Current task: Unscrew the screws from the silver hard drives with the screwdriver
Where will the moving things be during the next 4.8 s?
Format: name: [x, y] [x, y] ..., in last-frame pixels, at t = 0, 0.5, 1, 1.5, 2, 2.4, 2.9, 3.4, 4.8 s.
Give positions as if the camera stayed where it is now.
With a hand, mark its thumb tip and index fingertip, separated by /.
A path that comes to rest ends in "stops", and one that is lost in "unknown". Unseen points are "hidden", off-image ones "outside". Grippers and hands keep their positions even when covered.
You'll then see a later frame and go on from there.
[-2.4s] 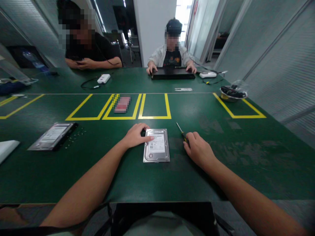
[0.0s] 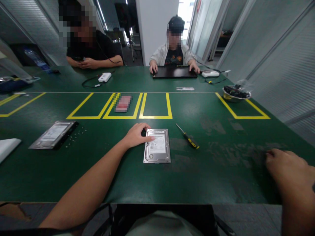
small screw: hidden hidden hidden hidden hidden [239, 137] [174, 133] [167, 140] [166, 140]
left hand: [154, 138]/[150, 131] [154, 138]/[150, 130] [154, 138]/[151, 130] [154, 138]/[151, 130] [154, 138]/[151, 130] [154, 138]/[150, 130] [153, 139]/[152, 127] [153, 138]/[154, 125] [165, 142]/[165, 139]
right hand: [269, 152]/[267, 156] [269, 153]/[267, 156] [270, 151]/[270, 154] [266, 149]/[267, 147] [268, 151]/[267, 148] [239, 139]/[240, 137] [176, 134]/[175, 132] [168, 142]/[168, 141] [166, 139]/[169, 137]

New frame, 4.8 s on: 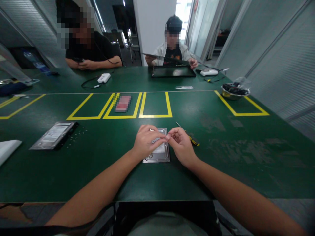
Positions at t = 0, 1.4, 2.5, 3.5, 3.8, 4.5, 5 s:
black and yellow screwdriver: [190, 137] [182, 123] [182, 127] stops
left hand: [166, 140]/[166, 137] [159, 132]/[158, 134] [164, 125]/[165, 125] [165, 127]/[166, 129] [165, 127]/[167, 129] [165, 128]/[166, 128] [164, 133]/[165, 131]
right hand: [166, 136]/[170, 135] [182, 133]/[177, 130] [181, 133]/[178, 121] [181, 134]/[176, 122] [181, 134]/[176, 122] [180, 134]/[175, 123] [177, 131]/[176, 120]

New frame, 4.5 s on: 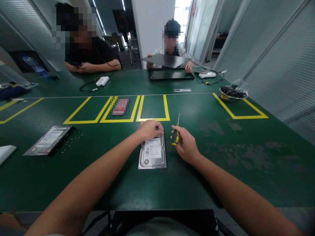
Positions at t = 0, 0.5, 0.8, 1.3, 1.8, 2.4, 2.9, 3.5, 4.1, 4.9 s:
black and yellow screwdriver: [176, 134] [178, 134] [185, 127] [179, 124] [178, 124] [175, 123] [166, 117] stops
left hand: [162, 132]/[162, 132] [160, 138]/[161, 135] stops
right hand: [177, 139]/[171, 128] [173, 136]/[172, 125] [180, 129]/[182, 120] [176, 126]/[186, 114] [175, 127]/[184, 114] [174, 125]/[178, 113] [166, 112]/[163, 107] [167, 109]/[161, 109] [159, 111]/[167, 111] [164, 110]/[162, 111]

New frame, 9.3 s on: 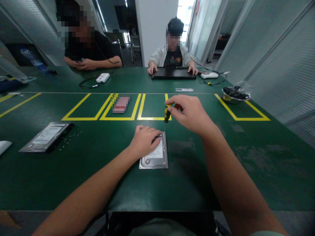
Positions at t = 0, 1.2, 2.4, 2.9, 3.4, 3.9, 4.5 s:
left hand: [160, 138]/[162, 135] [163, 135]/[163, 126] [163, 134]/[165, 127] [163, 135]/[164, 127] [163, 135]/[164, 127] [162, 134]/[163, 127] [152, 137]/[146, 127]

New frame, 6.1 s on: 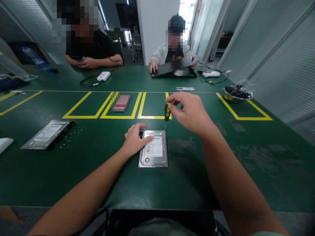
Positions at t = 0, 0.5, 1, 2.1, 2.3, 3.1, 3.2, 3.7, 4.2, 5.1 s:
left hand: [152, 136]/[145, 128] [152, 136]/[145, 127] [152, 136]/[145, 127] [152, 136]/[145, 127] [152, 136]/[145, 128] [152, 136]/[146, 127] [153, 136]/[146, 128] [152, 136]/[151, 126] [162, 134]/[164, 127] [163, 135]/[164, 125]

